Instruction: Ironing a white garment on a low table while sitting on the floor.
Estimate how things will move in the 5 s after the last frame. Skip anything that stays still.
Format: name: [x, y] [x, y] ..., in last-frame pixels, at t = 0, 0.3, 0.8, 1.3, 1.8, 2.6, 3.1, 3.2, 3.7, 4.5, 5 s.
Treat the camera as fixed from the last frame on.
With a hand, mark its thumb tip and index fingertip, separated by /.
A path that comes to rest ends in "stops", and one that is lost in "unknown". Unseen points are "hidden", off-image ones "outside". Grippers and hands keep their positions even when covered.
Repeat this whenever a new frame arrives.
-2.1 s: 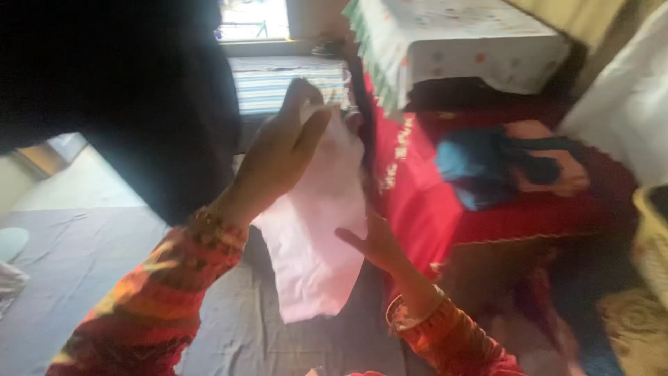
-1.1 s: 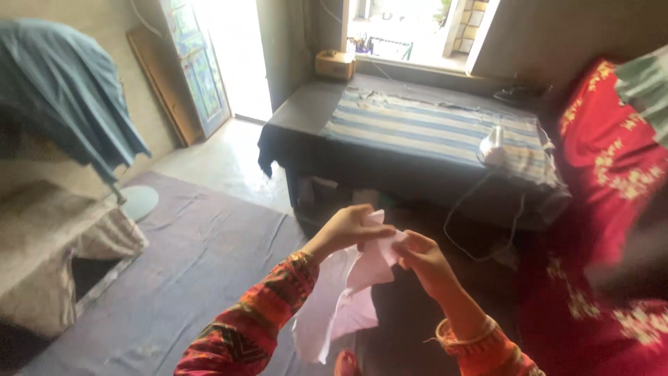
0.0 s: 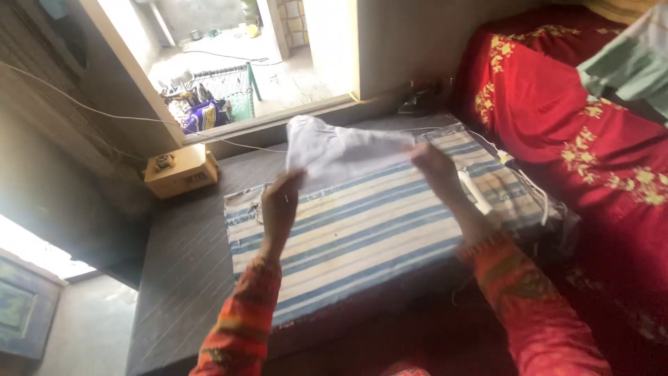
white fabric piece: [344, 151] [334, 194] [346, 215] [349, 232] [348, 234] [334, 223] [334, 223] [334, 223] [334, 223] [340, 235] [336, 251]
white electric iron: [475, 196] [475, 196] [475, 196] [459, 224] [376, 253] [311, 272] [389, 245] [387, 247] [338, 261] [435, 233] [446, 244]
left hand: [294, 180]/[300, 171] [308, 248]/[315, 239] [300, 278]/[300, 278] [315, 281]/[309, 273] [313, 287]/[309, 271] [283, 256]/[283, 254] [340, 266]/[328, 245] [339, 267]/[328, 246] [319, 273]/[324, 251] [311, 295]/[305, 293] [297, 320]/[293, 317]
right hand: [412, 155]/[410, 159] [390, 228]/[386, 220] [391, 240]/[387, 237] [449, 208]/[454, 220] [361, 259]/[366, 257] [295, 270]/[304, 275] [383, 227]/[396, 236] [378, 229]/[389, 236] [322, 263]/[332, 263] [427, 209]/[440, 218] [432, 223]/[441, 235]

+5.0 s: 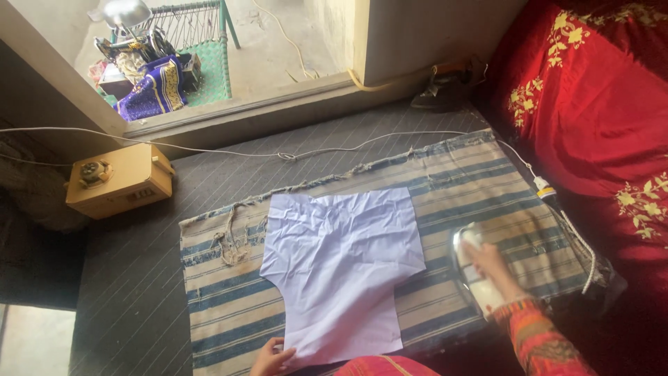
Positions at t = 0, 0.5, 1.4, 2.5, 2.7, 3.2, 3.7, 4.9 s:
white fabric piece: [342, 269] [341, 253] [331, 249] [364, 264] [364, 257] [366, 244] [370, 259] [327, 190]
white fabric piece: hidden hidden hidden hidden hidden [271, 254] [203, 287] [192, 305]
white electric iron: [478, 272] [370, 303] [355, 203] [470, 217] stops
left hand: [295, 349]/[289, 339] [278, 226]/[260, 225] [273, 242]/[258, 238] [347, 257]/[340, 260] [356, 258]/[346, 260] [207, 256]/[203, 254] [174, 312]/[155, 311] [278, 240]/[286, 225]
right hand: [464, 244]/[472, 258] [353, 315]/[358, 306] [343, 196]/[347, 180] [344, 250]/[345, 249] [352, 255]/[354, 254] [448, 248]/[441, 245] [431, 252]/[442, 250] [407, 218]/[402, 211]

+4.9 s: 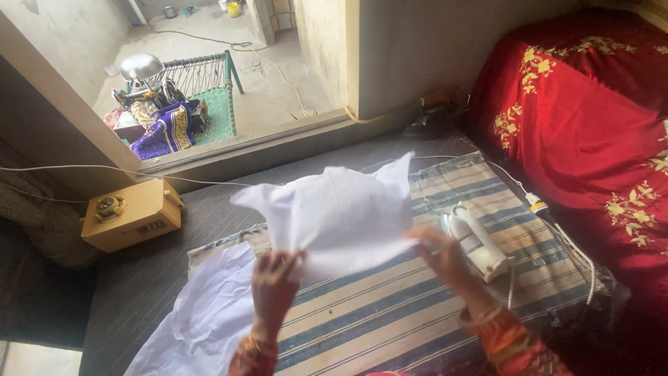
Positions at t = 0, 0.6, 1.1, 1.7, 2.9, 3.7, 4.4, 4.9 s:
white fabric piece: [336, 217] [334, 271] [336, 280] [338, 282] [333, 249] [332, 183] [346, 269] [349, 273]
left hand: [292, 266]/[300, 252] [317, 360]/[323, 346] outside/[326, 374] outside [315, 271]/[295, 250] [257, 164]/[261, 156] [322, 355]/[330, 341] [327, 371]/[333, 359]
right hand: [413, 242]/[408, 235] [416, 324]/[400, 313] [420, 332]/[411, 327] [410, 327]/[414, 326] [349, 223]/[343, 218] [385, 146]/[390, 126] [418, 325]/[408, 322] [423, 333]/[419, 329]

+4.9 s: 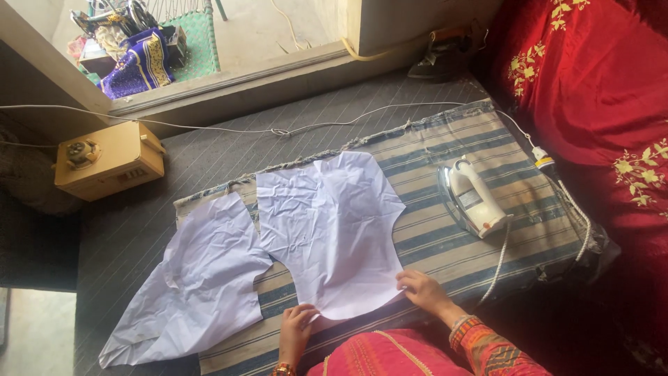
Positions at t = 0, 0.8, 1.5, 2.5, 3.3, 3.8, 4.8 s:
white fabric piece: [334, 232] [331, 212] [322, 201] [331, 225] [332, 224] [308, 235] [297, 238]
left hand: [311, 323]/[317, 313] [289, 225]/[292, 226] [299, 279]/[297, 271] [308, 318]/[311, 312] [312, 317]/[310, 315] [305, 309]/[310, 304] [245, 239]/[246, 233]
right hand: [405, 290]/[401, 286] [379, 204]/[380, 209] [393, 248]/[386, 243] [404, 281]/[402, 277] [400, 276]/[402, 274] [312, 313]/[311, 306] [341, 279]/[350, 274]

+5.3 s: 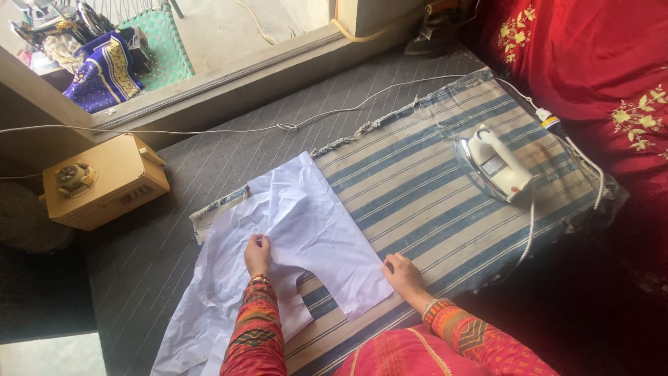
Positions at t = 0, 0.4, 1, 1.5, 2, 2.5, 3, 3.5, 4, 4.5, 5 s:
white fabric piece: [322, 238] [329, 234] [367, 217] [362, 221] [352, 216] [356, 217] stops
left hand: [268, 237]/[263, 235] [289, 213]/[286, 220] [362, 187]/[361, 178] [397, 301]/[379, 281] [347, 299]/[339, 301] [348, 304]/[340, 309] [351, 303]/[344, 305] [358, 310]/[352, 309] [356, 311]/[350, 313] [375, 309]/[395, 282] [440, 292]/[427, 265]
right hand: [381, 268]/[385, 266] [357, 326]/[352, 313] [427, 242]/[425, 239] [436, 254]/[425, 250] [422, 246]/[426, 239] [426, 252]/[434, 248] [430, 253]/[437, 248] [434, 258]/[436, 253] stops

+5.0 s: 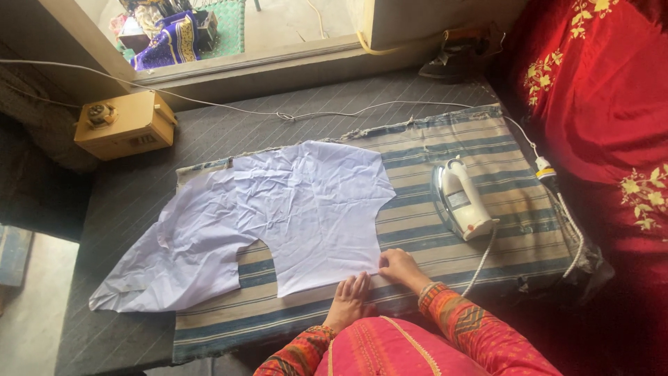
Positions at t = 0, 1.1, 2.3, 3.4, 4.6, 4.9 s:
white electric iron: [461, 200] [453, 253] [436, 280] [421, 278] [402, 278] [390, 282]
left hand: [373, 305]/[367, 275] [390, 298]/[379, 269] [387, 302]/[372, 272] [376, 310]/[362, 278] [334, 288]/[329, 287] [333, 291]/[325, 290]
right hand: [379, 272]/[383, 267] [436, 230]/[435, 237] [420, 275]/[421, 273] [398, 275]/[407, 271] [382, 279]/[394, 272] [373, 284]/[384, 276]

